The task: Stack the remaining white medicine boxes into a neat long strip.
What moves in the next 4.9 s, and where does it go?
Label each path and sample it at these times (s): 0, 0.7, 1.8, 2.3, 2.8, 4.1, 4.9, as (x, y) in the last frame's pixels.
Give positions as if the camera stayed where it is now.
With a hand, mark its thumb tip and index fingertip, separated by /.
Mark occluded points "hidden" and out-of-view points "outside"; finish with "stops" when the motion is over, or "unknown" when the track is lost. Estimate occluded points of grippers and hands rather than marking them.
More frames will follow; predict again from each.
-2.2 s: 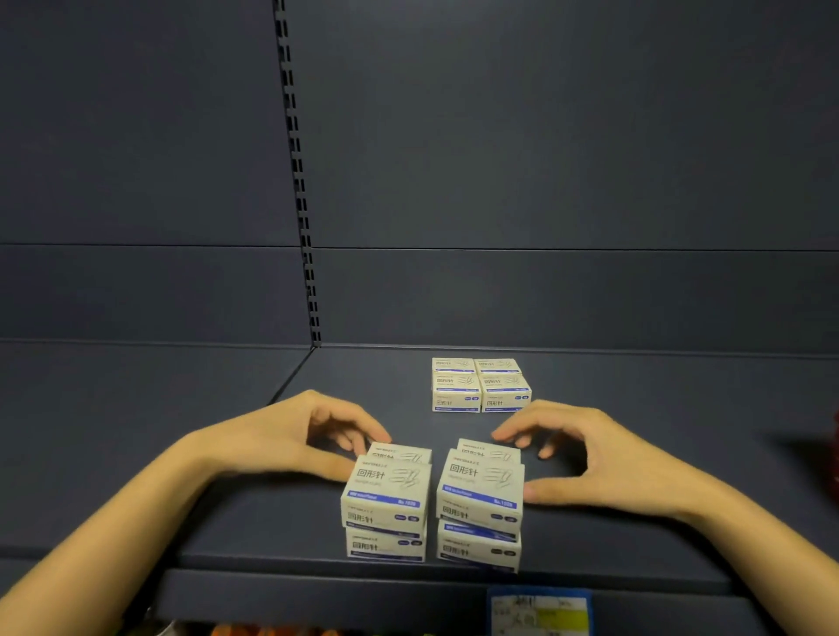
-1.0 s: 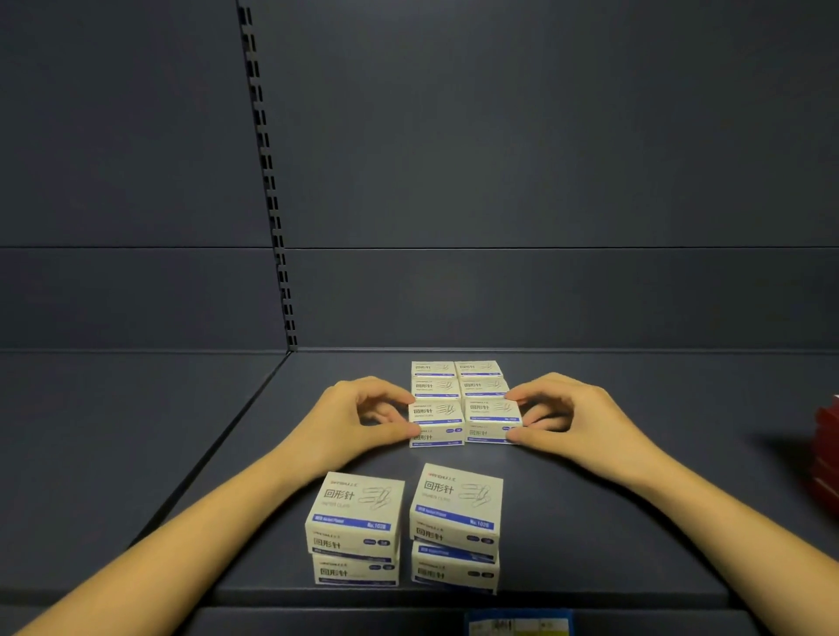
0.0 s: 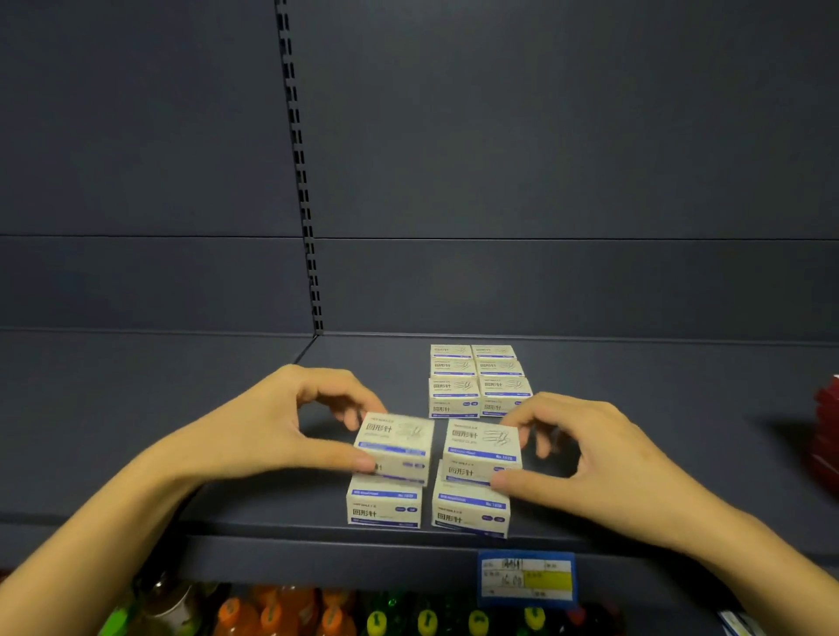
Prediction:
white and blue box: (395, 446) (450, 422) (452, 416) (452, 416) (452, 416) (451, 418) (458, 414)
white and blue box: (482, 452) (525, 426) (510, 415) stops
white and blue box: (385, 502) (385, 502) (385, 493) (452, 464) stops
white and blue box: (472, 509) (472, 509) (471, 496) (524, 460) (519, 455) (518, 466) (523, 462)
left hand: (375, 463)/(394, 420) (440, 435)/(429, 402) (363, 516)/(380, 461) (434, 479)/(435, 444) (437, 469)/(433, 430) (443, 322)/(456, 339) (431, 365)/(466, 388)
right hand: (495, 490)/(498, 443) (533, 444)/(530, 414) (496, 546)/(482, 474) (545, 489)/(523, 442) (532, 479)/(534, 437) (497, 323)/(496, 349) (538, 359)/(514, 359)

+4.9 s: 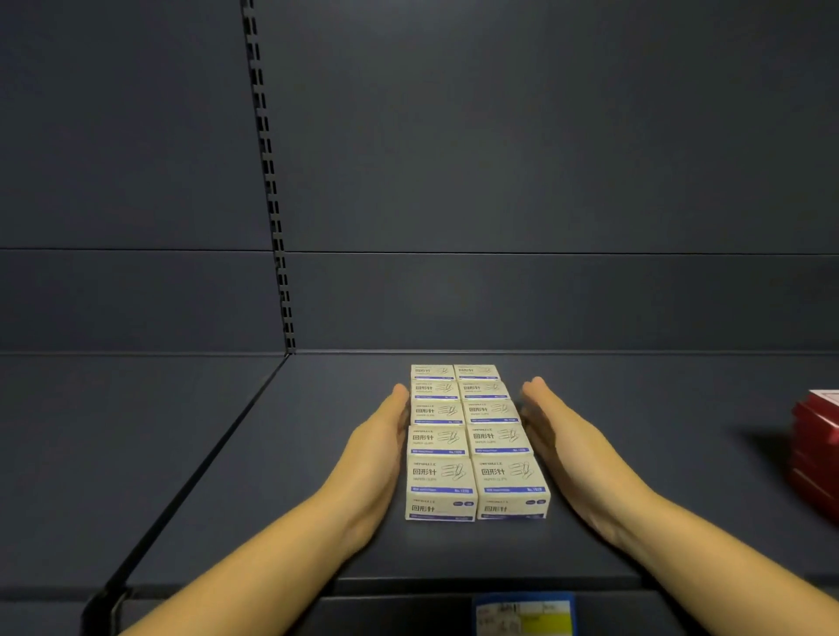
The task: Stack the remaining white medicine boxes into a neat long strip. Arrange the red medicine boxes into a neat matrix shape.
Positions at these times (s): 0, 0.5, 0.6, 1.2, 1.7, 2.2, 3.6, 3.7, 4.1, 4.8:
red and white box: hidden outside outside outside outside (704, 367) (731, 370) stops
red and white box: hidden hidden outside outside outside outside (824, 369) stops
red and white box: hidden (814, 425) (814, 425) (814, 425) (814, 425) (814, 425) (814, 425) (819, 423) (810, 415) (677, 401)
left hand: (415, 388)/(453, 413) (431, 398)/(454, 380) (451, 400)/(480, 378) outside/(831, 399) outside (694, 374)/(679, 362) outside/(831, 394) outside/(833, 399) outside/(828, 398) (685, 402)/(678, 391)
right hand: (525, 379)/(499, 377) (506, 400)/(481, 409) (542, 406)/(525, 386) outside outside outside outside outside outside outside

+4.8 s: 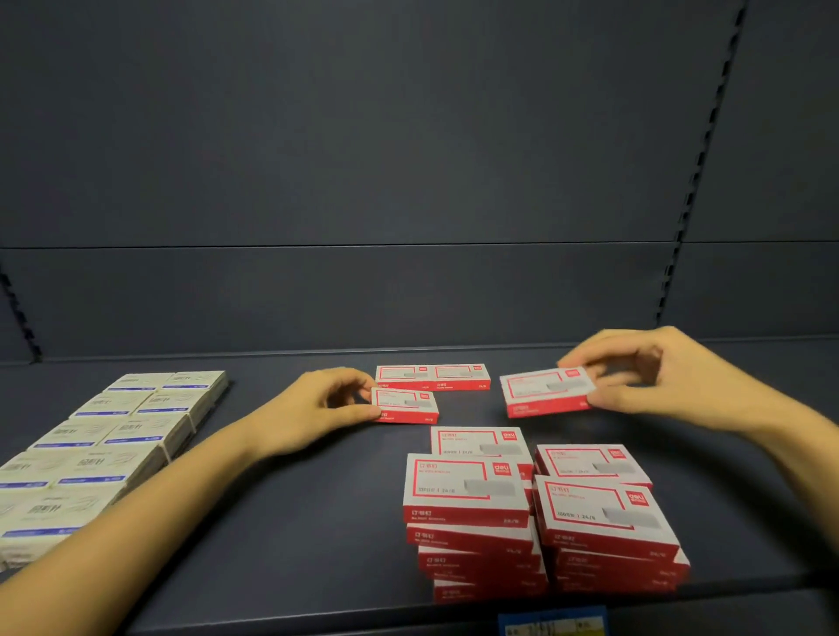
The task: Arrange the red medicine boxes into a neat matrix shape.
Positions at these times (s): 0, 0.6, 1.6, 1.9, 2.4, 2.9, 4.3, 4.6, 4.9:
red and white box: (548, 391) (468, 395) (461, 403) stops
red and white box: (465, 489) (465, 489) (467, 489) (429, 425) (402, 367) stops
red and white box: (480, 443) (480, 443) (480, 443) (492, 450) (482, 360) (461, 367) stops
red and white box: (469, 536) (469, 536) (469, 536) (469, 536) (469, 536) (469, 536) (398, 386) stops
red and white box: hidden hidden hidden hidden (486, 465) (486, 465) (478, 389) (470, 387) (465, 386)
left hand: (382, 409)/(387, 396) (381, 407)/(392, 387) (432, 522)/(439, 473) (399, 436)/(411, 409) (387, 367)/(384, 362) (388, 370)/(391, 354) (392, 400)/(379, 374) (394, 403)/(373, 382) (395, 402)/(379, 378)
right hand: (583, 401)/(560, 372) (492, 400)/(482, 373) (522, 459)/(484, 425) (505, 466)/(493, 439) (496, 369)/(493, 355) (476, 371)/(468, 350) (489, 398)/(483, 381) (481, 397)/(473, 369) (476, 391)/(477, 378)

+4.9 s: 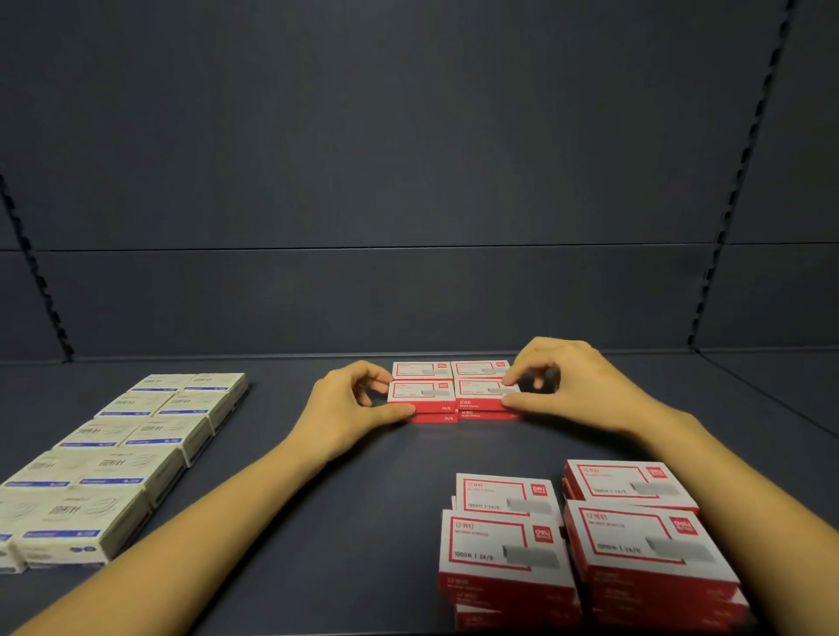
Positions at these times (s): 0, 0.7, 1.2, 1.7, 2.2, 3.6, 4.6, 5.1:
red and white box: (506, 553) (508, 561) (440, 431) (428, 440) (426, 437) hidden (430, 463) (430, 463)
red and white box: (649, 547) (649, 547) (649, 538) (514, 432) (501, 457) stops
red and white box: (507, 494) (507, 494) (507, 494) (507, 494) (507, 494) (446, 428) (420, 422) (420, 422)
red and white box: (629, 483) (629, 483) (629, 483) (629, 483) (629, 483) (605, 468) (485, 437) (485, 437)
red and white box: hidden hidden (454, 506) (454, 506) (454, 506) (454, 506) (454, 506) (500, 509)
left hand: (415, 408)/(398, 383) (475, 588)/(473, 519) (422, 450)/(425, 408) (413, 458)/(404, 424) (416, 446)/(394, 409) (412, 439)/(408, 422) (426, 464)/(422, 426) (455, 551)/(474, 496)
right hand: (499, 399)/(500, 385) (631, 486)/(589, 458) (721, 601)/(661, 490) (532, 429)/(528, 404) (541, 408)/(537, 394) (639, 483)/(610, 451) (550, 420)/(540, 400) (570, 597)/(527, 514)

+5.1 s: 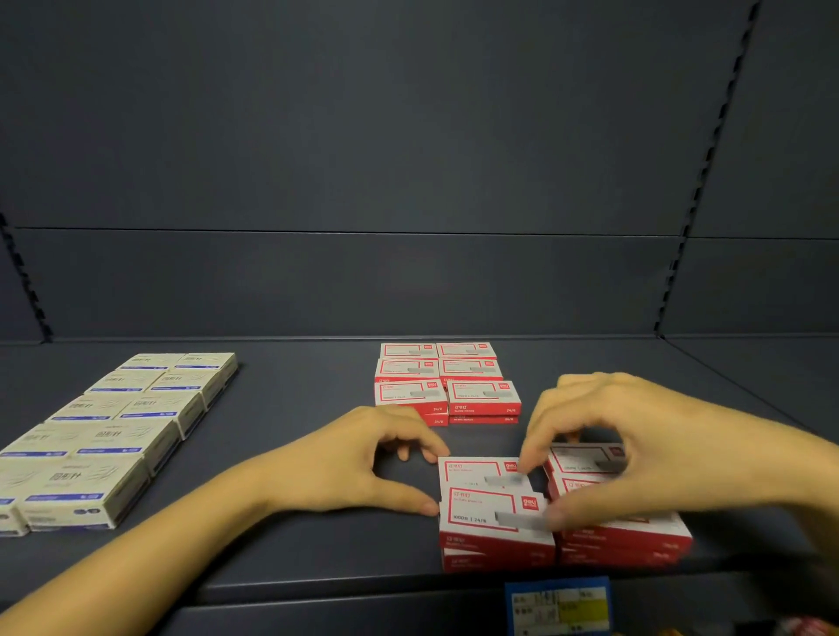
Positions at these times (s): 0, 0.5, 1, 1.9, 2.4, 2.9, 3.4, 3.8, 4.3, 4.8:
red and white box: (482, 472) (452, 458) (419, 443) (409, 454) stops
red and white box: (496, 519) (492, 479) (498, 408) (491, 451) stops
red and white box: (497, 560) (497, 560) (497, 560) (497, 560) (481, 520) (409, 433) (407, 425) (408, 434) stops
red and white box: (587, 459) (587, 459) (587, 459) (587, 459) (587, 459) (590, 455) (504, 420) (490, 427) stops
red and white box: (624, 527) (624, 527) (624, 527) (624, 527) (624, 527) (624, 527) (624, 527) (624, 527) (622, 515) (456, 448)
red and white box: (623, 549) (623, 549) (623, 549) (623, 549) (623, 549) (623, 549) (623, 549) (623, 549) (623, 549) (613, 525)
left hand: (442, 507)/(459, 461) (445, 498)/(452, 461) (388, 469)/(389, 436) (415, 483)/(407, 444) (461, 539)/(456, 487) (393, 452)/(395, 421) (386, 441)/(380, 411) (401, 424)/(386, 391) (605, 540)/(586, 471) (433, 479)/(433, 423)
right hand: (544, 530)/(508, 469) (508, 518)/(507, 464) (505, 425)/(499, 395) (545, 430)/(518, 412) (642, 489)/(586, 442) (636, 474)/(586, 440) (537, 427)/(503, 401) (538, 421)/(513, 394) (637, 452)/(600, 439) (673, 589)/(595, 485)

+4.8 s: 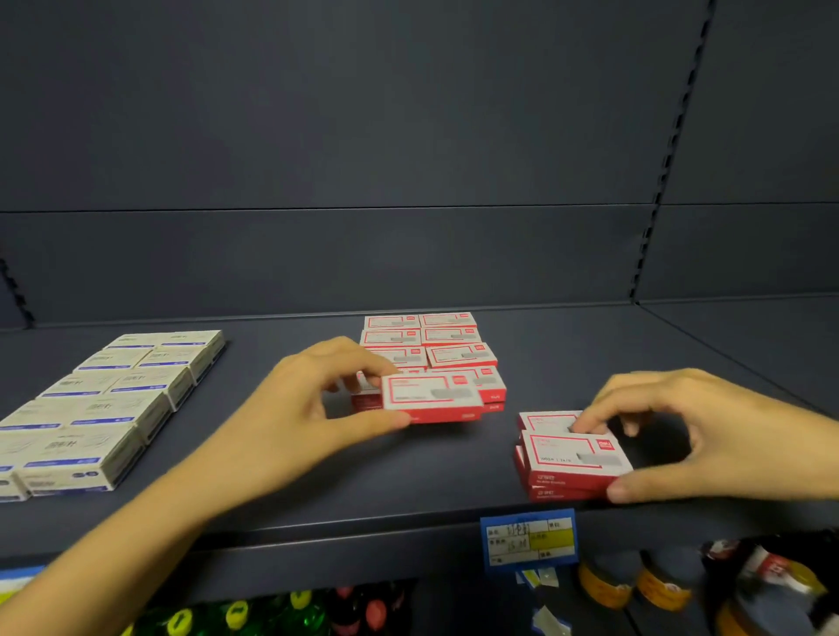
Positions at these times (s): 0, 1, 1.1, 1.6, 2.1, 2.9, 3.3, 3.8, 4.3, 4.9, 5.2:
red and white box: (366, 410) (366, 410) (366, 410) (366, 410) (366, 410) (366, 410) (366, 410) (366, 410) (383, 412) (395, 413) (396, 415)
red and white box: (493, 407) (493, 407) (493, 407) (493, 407) (493, 407) (493, 407) (493, 407) (493, 407) (480, 408) stops
red and white box: (370, 388) (370, 388) (370, 388) (370, 388) (370, 388) (370, 388) (370, 388) (370, 388) (370, 388) (393, 389) (395, 393)
red and white box: (431, 396) (384, 436) (383, 436) (380, 447) stops
red and white box: (577, 460) (467, 431) (467, 432) (469, 442) stops
red and white box: (572, 493) (572, 493) (572, 493) (572, 493) (579, 471) (381, 431) stops
red and white box: (551, 422) (551, 422) (551, 422) (571, 429) (618, 405) (495, 401) (470, 420) stops
left hand: (411, 426)/(413, 380) (366, 461)/(366, 423) (368, 463)/(365, 421) (489, 466)/(473, 415) (575, 497)/(552, 442) (367, 455)/(376, 415) (360, 446)/(365, 405) (350, 285)/(355, 300) (367, 292)/(388, 326) (369, 286)/(393, 316) (372, 285)/(402, 316)
right hand: (624, 506)/(563, 429) (469, 440)/(449, 389) (478, 433)/(455, 386) (611, 453)/(568, 409) (666, 432)/(619, 386) (534, 417)/(503, 380) (508, 435)/(480, 388) (502, 299)/(487, 294) (472, 280)/(459, 303) (470, 286)/(447, 304) (459, 285)/(433, 313)

